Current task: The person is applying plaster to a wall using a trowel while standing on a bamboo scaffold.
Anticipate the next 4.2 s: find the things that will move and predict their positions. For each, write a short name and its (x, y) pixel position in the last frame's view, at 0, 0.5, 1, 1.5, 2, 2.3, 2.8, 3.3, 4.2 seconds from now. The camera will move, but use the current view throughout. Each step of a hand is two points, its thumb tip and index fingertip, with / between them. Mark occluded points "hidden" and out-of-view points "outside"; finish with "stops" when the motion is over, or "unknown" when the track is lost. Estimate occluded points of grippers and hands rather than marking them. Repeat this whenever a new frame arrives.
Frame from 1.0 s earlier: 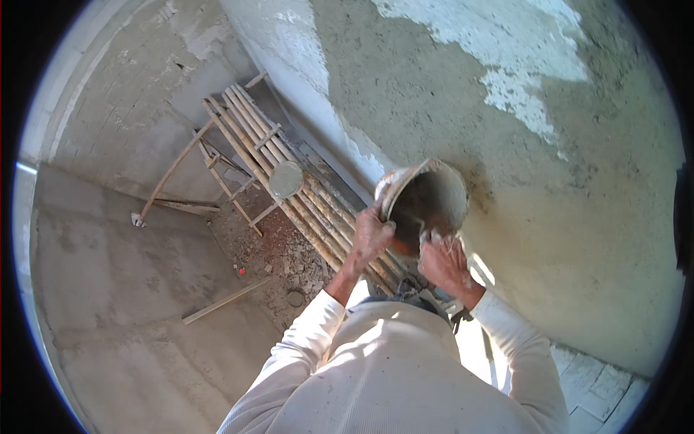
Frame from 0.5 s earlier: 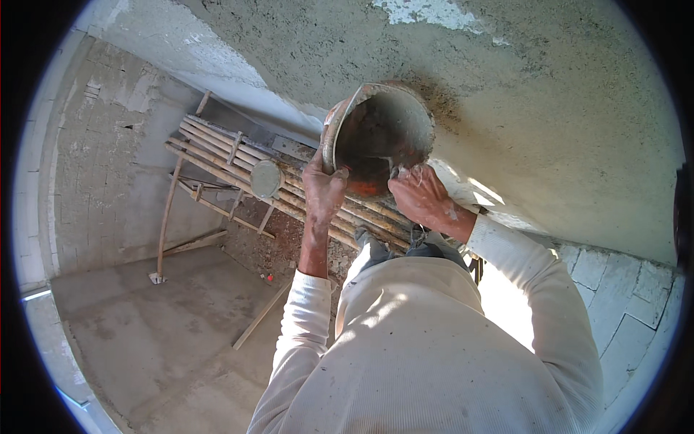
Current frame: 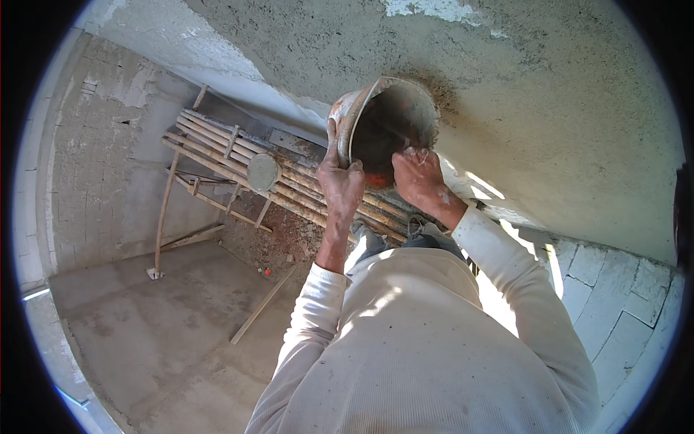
plaster-stained orange bucket: (385, 131) (370, 132) (381, 144) (322, 200) (312, 223) (378, 151) (417, 126) (437, 125) (306, 253)
metal trowel with wooden handle: (406, 143) (407, 123) (380, 174) (358, 179) (633, 113) (443, 179) (436, 139) (430, 149) (383, 249)
left hand: (352, 163)/(335, 127) (349, 171)/(333, 130) (358, 185)/(351, 158) (322, 232)/(309, 218) (311, 254)/(297, 240) (353, 183)/(349, 161) (379, 155)/(373, 115) (396, 151)/(398, 119) (309, 278)/(300, 271)
right hand: (405, 165)/(403, 162) (414, 140)/(417, 133) (383, 177)/(391, 187) (396, 190)/(400, 168) (627, 137)/(617, 139) (464, 197)/(465, 192) (432, 158)/(431, 156) (447, 161)/(452, 165) (439, 225)/(428, 220)

